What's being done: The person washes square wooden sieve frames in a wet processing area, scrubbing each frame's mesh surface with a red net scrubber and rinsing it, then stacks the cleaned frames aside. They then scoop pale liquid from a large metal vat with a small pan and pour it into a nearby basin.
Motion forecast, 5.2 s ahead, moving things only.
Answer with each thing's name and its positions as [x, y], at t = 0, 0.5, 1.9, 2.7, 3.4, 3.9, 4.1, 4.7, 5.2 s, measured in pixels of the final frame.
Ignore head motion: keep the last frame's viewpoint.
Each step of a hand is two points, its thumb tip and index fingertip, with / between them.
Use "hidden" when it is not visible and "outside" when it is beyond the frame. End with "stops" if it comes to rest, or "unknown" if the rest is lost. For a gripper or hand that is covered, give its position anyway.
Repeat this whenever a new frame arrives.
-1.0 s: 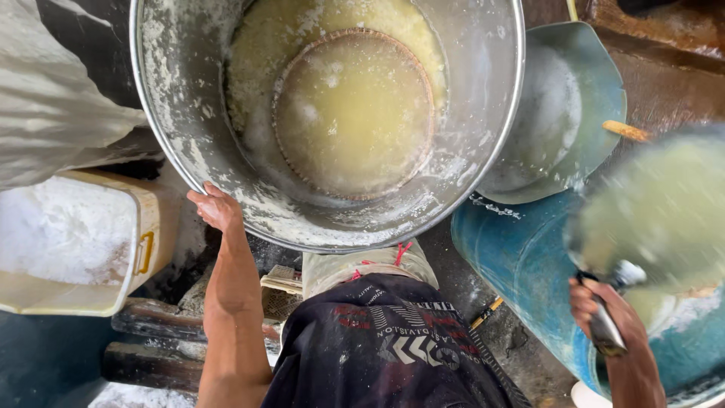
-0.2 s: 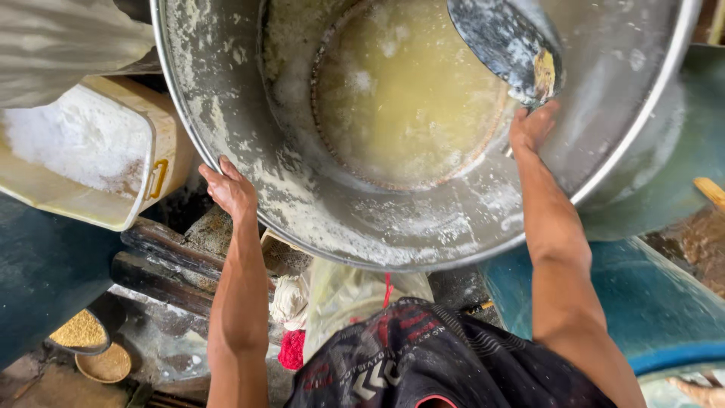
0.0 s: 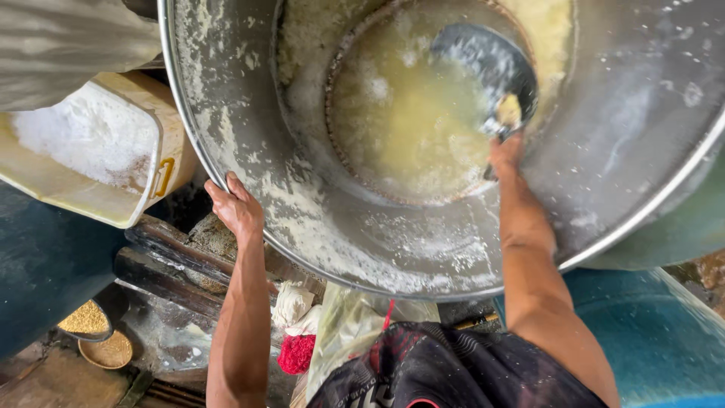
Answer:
small metal scoop pan with black handle: [489, 77] [399, 123] [550, 69] [392, 115] [708, 339] outside [587, 87] [421, 100] [424, 136]
left hand: [230, 173]/[223, 184] [234, 169]/[225, 176] [234, 164]/[226, 173] [236, 177]/[226, 187] [401, 249]/[403, 222] [399, 258]/[394, 234] [398, 262]/[391, 236] [396, 272]/[386, 248] [396, 254]/[390, 237]
right hand: [490, 132]/[509, 125] [389, 182]/[390, 193] [514, 173]/[514, 176] [391, 181]/[392, 187] [588, 385]/[570, 373] [603, 265]/[597, 265] [544, 168]/[548, 170] [421, 157]/[422, 162] [425, 225]/[425, 233]

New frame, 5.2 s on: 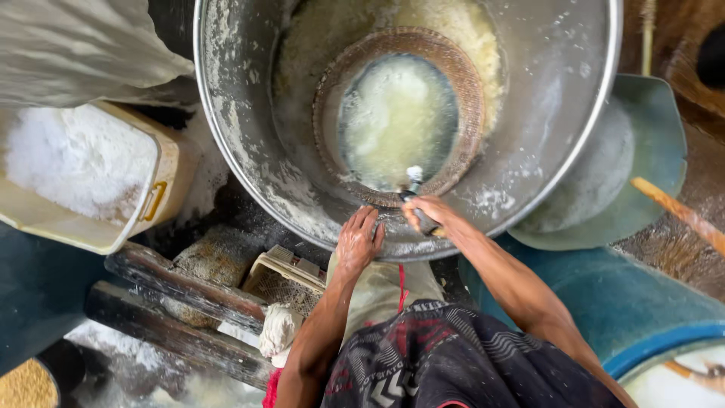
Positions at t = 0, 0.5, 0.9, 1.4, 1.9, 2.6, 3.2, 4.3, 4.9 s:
small metal scoop pan with black handle: [398, 125] [676, 325] [690, 253] [462, 65] [388, 129] [546, 170] outside [394, 134] [445, 129]
left hand: [382, 226]/[376, 210] [398, 233]/[395, 219] [403, 232]/[394, 218] [391, 236]/[377, 219] [389, 240]/[375, 224] [389, 221]/[380, 215] [361, 215]/[349, 206] [354, 229]/[338, 215] [354, 210]/[342, 199]
right hand: [406, 204]/[407, 212] [599, 371]/[577, 363] [601, 279]/[593, 280] [482, 111]/[506, 101] [393, 176]/[395, 180] [512, 266]/[504, 271] [648, 302]/[625, 295] [398, 183]/[399, 188] [461, 220]/[458, 228]

